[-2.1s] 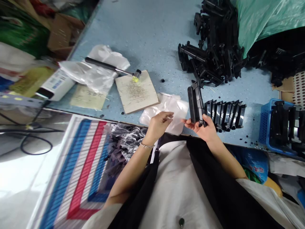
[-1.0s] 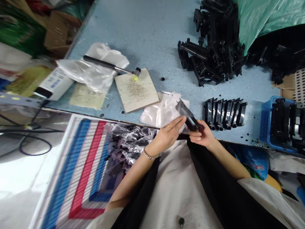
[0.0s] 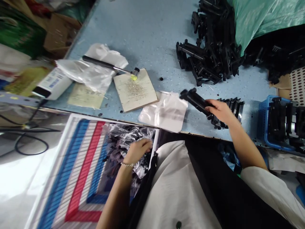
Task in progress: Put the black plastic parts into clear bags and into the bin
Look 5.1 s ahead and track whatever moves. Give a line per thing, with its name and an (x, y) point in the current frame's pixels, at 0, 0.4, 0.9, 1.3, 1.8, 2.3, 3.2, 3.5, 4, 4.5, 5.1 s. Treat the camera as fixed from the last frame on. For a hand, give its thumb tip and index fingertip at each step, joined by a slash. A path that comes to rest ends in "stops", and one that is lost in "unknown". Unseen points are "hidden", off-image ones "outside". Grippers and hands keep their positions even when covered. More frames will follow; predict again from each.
pair of black plastic parts: (197, 102) (198, 102) (191, 107) (184, 119) (133, 162) hidden hidden hidden hidden hidden hidden
pair of black plastic parts: (218, 114) (218, 114) (218, 114) (218, 114) (220, 110) (204, 106) (188, 98) (196, 101) (188, 96) (189, 95) (184, 121)
clear plastic bag: (168, 113) (171, 111) (169, 111) (175, 114) (137, 159) hidden hidden hidden hidden hidden hidden
left hand: (158, 136)/(158, 137) (177, 115)/(176, 117) (165, 117)/(171, 111) (174, 128)/(183, 115) (139, 160)/(143, 151) (158, 136)/(157, 139) (167, 119)/(173, 118) (173, 115)/(171, 107) (175, 116)/(173, 108) (167, 113)/(170, 112) (164, 119)/(170, 105)
right hand: (204, 107)/(201, 103) (199, 112)/(196, 111) (191, 119)/(189, 122) (184, 125)/(184, 128) (209, 113)/(200, 110) (209, 111)/(205, 108) (187, 109)/(186, 112) (196, 112)/(194, 116) (189, 106)/(187, 111) (187, 106)/(186, 109) (185, 130)/(182, 131)

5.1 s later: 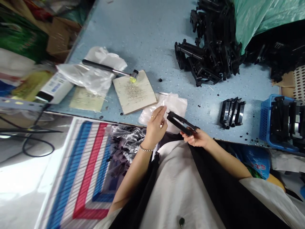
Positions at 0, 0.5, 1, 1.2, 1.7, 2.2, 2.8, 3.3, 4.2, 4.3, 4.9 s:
pair of black plastic parts: (183, 124) (157, 138) hidden hidden hidden hidden hidden hidden hidden hidden hidden
pair of black plastic parts: (227, 113) (227, 113) (214, 117) (202, 113) (197, 96) (198, 98) (188, 99) (186, 122) hidden hidden hidden
pair of black plastic parts: (238, 113) (238, 113) (238, 113) (238, 113) (238, 113) (238, 113) (238, 113) (238, 113) (236, 117) (229, 113) (199, 104)
clear plastic bag: (167, 114) (157, 135) hidden hidden hidden hidden hidden hidden hidden hidden hidden
left hand: (163, 121)/(168, 107) (150, 152)/(155, 139) (147, 148)/(147, 149) (176, 120)/(177, 118) (177, 113)/(176, 115) (176, 115)/(174, 118) (165, 118)/(172, 118) (169, 118)/(176, 105) unknown
right hand: (184, 131)/(181, 133) (193, 128)/(187, 122) (219, 110)/(212, 108) (211, 113)/(210, 111) (196, 108)/(193, 110) (197, 107)/(197, 110) (187, 108)/(187, 110) (188, 127)/(186, 132) (235, 122)/(238, 122) (230, 120)/(230, 119) (201, 111)/(198, 113)

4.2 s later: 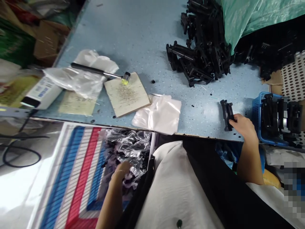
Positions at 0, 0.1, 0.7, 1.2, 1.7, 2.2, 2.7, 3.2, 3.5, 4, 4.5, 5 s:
pair of black plastic parts: (227, 115) (220, 112) (186, 103) (175, 101) (174, 127) (150, 131) hidden hidden hidden hidden hidden hidden
black plastic parts: hidden hidden hidden hidden hidden hidden (211, 69) (205, 109) (231, 106) (207, 87) (236, 109) (236, 109)
black plastic parts: hidden hidden hidden hidden hidden hidden (188, 67) (188, 67) (188, 67) (188, 67) (189, 73) (208, 105)
clear plastic bag: (163, 114) (163, 114) (166, 113) (162, 115) (160, 115) (155, 124) hidden hidden hidden hidden hidden hidden
right hand: (228, 120)/(231, 120) (223, 119)/(223, 118) (193, 110)/(190, 113) (179, 107)/(178, 110) (179, 130)/(176, 134) (171, 137)/(166, 132) (203, 81)/(203, 69) (193, 117)/(186, 121) (207, 105)/(203, 107) (193, 117)/(195, 119) (189, 89)/(190, 83) (209, 88)/(205, 92)

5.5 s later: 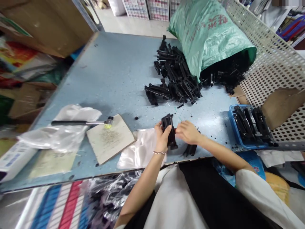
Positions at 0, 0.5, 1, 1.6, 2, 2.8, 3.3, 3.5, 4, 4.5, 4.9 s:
black plastic parts: (169, 131) (196, 141) stops
black plastic parts: hidden (175, 99) (179, 138) (168, 136) (179, 142) (183, 140) (186, 138) stops
black plastic parts: hidden (189, 93) (189, 93) (189, 93) (184, 99) (169, 134) (171, 139) (176, 137) (176, 140) stops
black plastic parts: hidden hidden hidden hidden hidden hidden (192, 87) (192, 85) (171, 122) (175, 135) (167, 136)
left hand: (172, 126)/(167, 123) (173, 121)/(171, 116) (182, 129)/(179, 130) (171, 130)/(166, 127) (180, 128)/(171, 119) (168, 123)/(172, 125) (169, 132)/(168, 129) (173, 132)/(170, 126) (176, 121)/(174, 113) (177, 132)/(180, 133) (169, 136)/(170, 135)
right hand: (174, 131)/(176, 131) (179, 109)/(179, 105) (177, 122)/(179, 124) (179, 114)/(179, 113) (187, 109)/(189, 100) (171, 155)/(173, 148) (191, 94)/(193, 88) (194, 94)/(194, 88) (187, 139)/(184, 130) (180, 126)/(180, 127) (179, 150)/(179, 150)

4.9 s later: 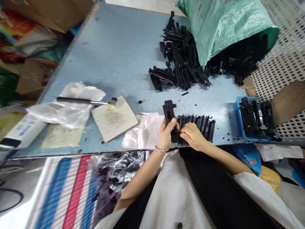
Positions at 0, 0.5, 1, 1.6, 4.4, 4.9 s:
black plastic parts: (171, 120) (182, 134) (178, 119) (162, 116) hidden hidden
clear plastic bag: hidden hidden hidden hidden (155, 132) (157, 123)
left hand: (174, 119)/(175, 120) (180, 124)/(185, 134) (165, 132)/(164, 134) (153, 134)/(154, 135) unknown
right hand: (182, 135)/(182, 136) (194, 127)/(189, 120) (182, 134)/(179, 125) (166, 123)/(164, 125) (163, 130)/(163, 134) (161, 113)/(162, 119)

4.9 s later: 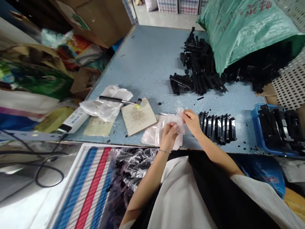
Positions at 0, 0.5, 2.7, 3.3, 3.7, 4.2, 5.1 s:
black plastic parts: (222, 128) (222, 128) (222, 128) (222, 128) (222, 128) (222, 128) (202, 129)
black plastic parts: (213, 127) (213, 127) (200, 120) (195, 127) (193, 132) (180, 131) hidden
clear plastic bag: (175, 123) (189, 105) hidden hidden hidden hidden hidden
clear plastic bag: hidden hidden (168, 131) (169, 130) (168, 130) (177, 130) hidden
left hand: (178, 125)/(174, 125) (174, 109)/(176, 108) (160, 150)/(160, 155) (174, 128)/(171, 129) (167, 131)/(171, 129) (182, 148)/(190, 138) (157, 157)/(158, 158)

